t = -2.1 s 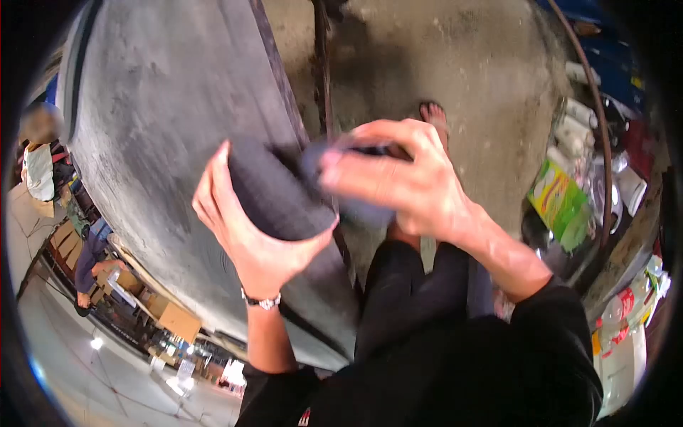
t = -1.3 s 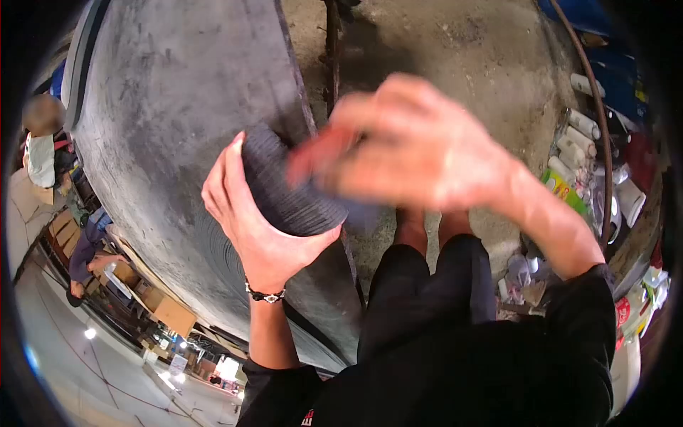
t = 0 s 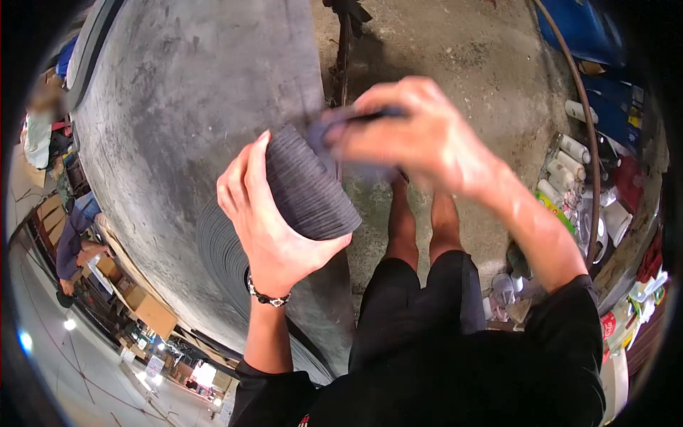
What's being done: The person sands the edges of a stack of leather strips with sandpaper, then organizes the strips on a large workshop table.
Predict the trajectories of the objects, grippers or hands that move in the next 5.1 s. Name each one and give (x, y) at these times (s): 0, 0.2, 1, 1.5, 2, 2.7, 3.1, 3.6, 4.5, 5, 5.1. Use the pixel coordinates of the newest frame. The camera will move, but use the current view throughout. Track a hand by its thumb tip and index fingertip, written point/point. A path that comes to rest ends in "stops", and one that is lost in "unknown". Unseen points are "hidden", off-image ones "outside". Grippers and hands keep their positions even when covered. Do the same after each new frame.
stack of black leather strips: (306, 190) (285, 158) (319, 208) (302, 180) (323, 204) (323, 198) (323, 212) (327, 202) (317, 238) (319, 201) (319, 202)
red and blue-grey sandpaper: (352, 139) (327, 199) (383, 147) (353, 218) (396, 109) (381, 102) (352, 178) (381, 139) (313, 195) (384, 100) (356, 117)
left hand: (331, 218)/(266, 132) (337, 216)/(269, 130) (354, 236)/(284, 151) (357, 232)/(283, 150) (352, 232)/(286, 149) (346, 224)/(282, 140) (348, 225)/(288, 146) (346, 226)/(289, 144) (351, 226)/(258, 147) (347, 229)/(235, 149) (346, 227)/(233, 151)
right hand: (392, 159)/(348, 149) (373, 209)/(324, 199) (408, 173)/(372, 155) (384, 233)/(342, 223) (414, 135)/(388, 115) (403, 141)/(375, 117) (383, 200)/(337, 184) (409, 163)/(374, 147) (364, 210)/(315, 185) (400, 129)/(357, 99) (391, 149)/(347, 118)

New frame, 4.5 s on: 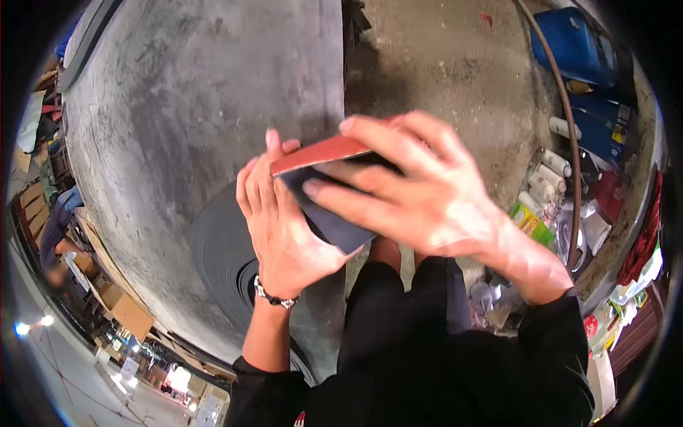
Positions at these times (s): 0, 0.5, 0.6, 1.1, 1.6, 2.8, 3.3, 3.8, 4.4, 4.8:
stack of black leather strips: (326, 230) (331, 192) (331, 193) (334, 192) (332, 204) (107, 390) (118, 379) (182, 219) (173, 213) (175, 220)
red and blue-grey sandpaper: (331, 184) (396, 103) (373, 115) (372, 110) (361, 148) (516, 228) (523, 183) outside (212, 22) (206, 9)
left hand: (353, 221)/(278, 132) (349, 225)/(261, 129) (348, 223)/(259, 130) (348, 226)/(290, 127) (347, 220)/(301, 133) outside/(70, 339) (189, 423)/(59, 327) (306, 124)/(190, 87) (306, 124)/(185, 94) (306, 120)/(184, 96)
right hand: (378, 202)/(336, 173) (407, 131)/(371, 99) (403, 147)/(366, 114) (399, 138)/(363, 114) (386, 178)/(347, 154) (513, 233)/(517, 225) (517, 189)/(522, 181) outside (212, 38)/(225, 27) (200, 19)/(222, 10)

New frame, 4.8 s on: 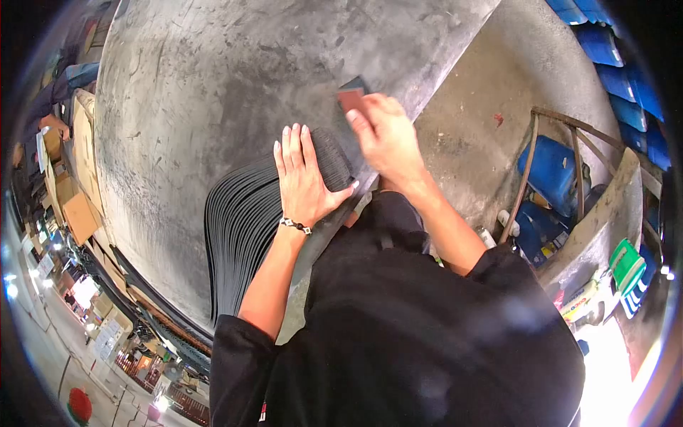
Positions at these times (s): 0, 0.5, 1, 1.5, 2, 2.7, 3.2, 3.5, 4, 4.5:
stack of black leather strips: (258, 196) (256, 197) (256, 197) (254, 203) (253, 203) (284, 210) (351, 207) (353, 197) (353, 216) (355, 203)
red and blue-grey sandpaper: (353, 100) (327, 121) (351, 155) (387, 129) (334, 129) (416, 156) (372, 180) (423, 153) (372, 193) (435, 159)
left hand: (355, 183)/(301, 127) (352, 184)/(304, 127) (351, 186)/(306, 126) (350, 186)/(309, 128) (349, 185)/(311, 128) (361, 219)/(344, 163) (360, 218)/(343, 168) (355, 218)/(343, 169) stops
right hand: (350, 113)/(358, 104) (324, 142)/(329, 132) (344, 174)/(351, 163) (379, 140)/(382, 132) (322, 148)/(331, 135) (415, 182)/(408, 162) (373, 199)/(359, 181) (418, 169)/(410, 154) (381, 203)/(370, 189) (416, 183)/(410, 166)

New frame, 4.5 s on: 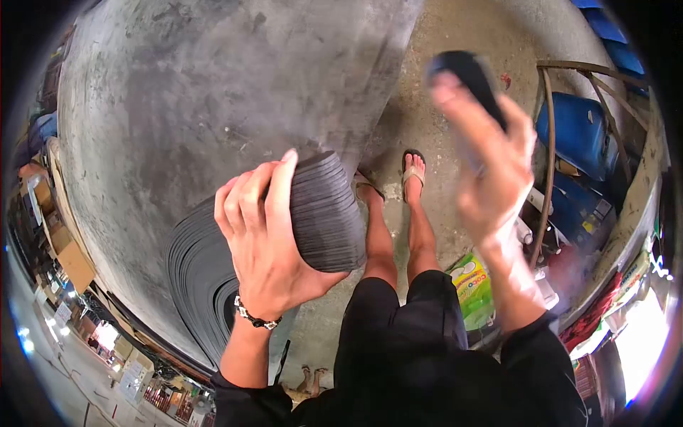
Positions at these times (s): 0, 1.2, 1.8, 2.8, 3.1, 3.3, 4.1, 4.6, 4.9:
stack of black leather strips: (326, 213) (324, 218) (325, 218) (333, 229) (330, 230) (329, 232) (319, 203) (334, 229) (335, 227)
red and blue-grey sandpaper: (467, 94) (396, 128) (395, 127) (407, 134) (394, 166) (377, 157) (362, 218) (417, 170) (441, 156)
left hand: (334, 244)/(289, 154) (340, 243)/(289, 155) (345, 248)/(294, 164) (353, 258)/(306, 174) (354, 261)/(301, 173) (353, 261)/(303, 174) (351, 260)/(305, 175) (346, 254)/(310, 171) (344, 256)/(309, 170)
right hand: (438, 153)/(421, 114) (412, 163)/(389, 133) (403, 164)/(384, 135) (408, 173)/(387, 149) (399, 195)/(384, 163) (390, 184)/(365, 156) (391, 243)/(369, 225) (426, 207)/(409, 174) (447, 187)/(432, 158)

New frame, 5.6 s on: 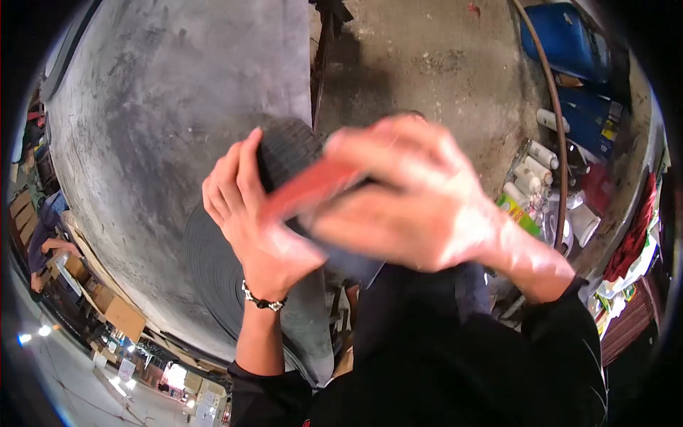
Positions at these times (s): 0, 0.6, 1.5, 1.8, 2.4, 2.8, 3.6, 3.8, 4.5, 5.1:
stack of black leather strips: (286, 158) (303, 183) (299, 182) (302, 181) (290, 169) (290, 170) (133, 310) (100, 400) (106, 416) (151, 421)
red and blue-grey sandpaper: (329, 197) (364, 134) (374, 112) (379, 119) (340, 211) (356, 196) (529, 228) (523, 178) (129, 82) (123, 63)
left hand: (329, 207)/(256, 131) (336, 205)/(252, 128) (333, 212)/(253, 129) (333, 201)/(251, 122) (334, 208)/(255, 129) (333, 212)/(255, 129) (222, 343)/(69, 258) outside/(57, 334) outside/(68, 347) outside/(87, 380)
right hand: (380, 206)/(348, 190) (397, 171)/(365, 141) (389, 158)/(363, 127) (407, 157)/(378, 135) (389, 226)/(355, 205) (387, 218)/(356, 201) (523, 229)/(525, 219) (516, 180)/(523, 171) (128, 127)/(116, 99) (129, 377)/(134, 370)

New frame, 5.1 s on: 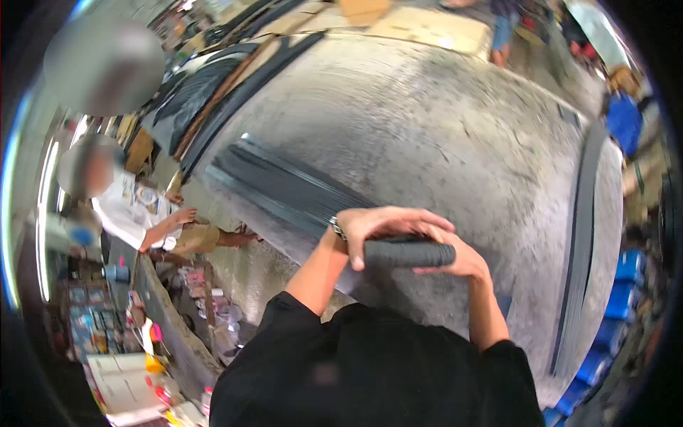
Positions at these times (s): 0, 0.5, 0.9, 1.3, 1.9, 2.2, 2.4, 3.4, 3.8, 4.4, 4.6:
stack of black leather strips: (384, 252) (293, 248) (232, 230) (202, 213) (200, 197) (238, 188) (258, 189) (266, 190) (274, 200) (311, 214) (311, 234)
left hand: (350, 276)/(447, 229) (221, 270)/(304, 243) (165, 246)/(207, 219) (158, 218)/(193, 197) (150, 186)/(176, 143) (193, 153)/(212, 131) (211, 147)/(232, 126) (223, 165)/(233, 127) (227, 181)/(242, 136) (262, 205)/(301, 146) (263, 237)/(339, 197)
right hand: (415, 271)/(406, 230) (361, 260)/(336, 243) (287, 249)/(272, 226) (245, 237)/(237, 201) (242, 232)/(236, 187) (286, 213)/(277, 160) (310, 212)/(302, 154) (322, 206)/(312, 153) (333, 229)/(317, 173) (359, 270)/(320, 212) (359, 272)/(313, 222)

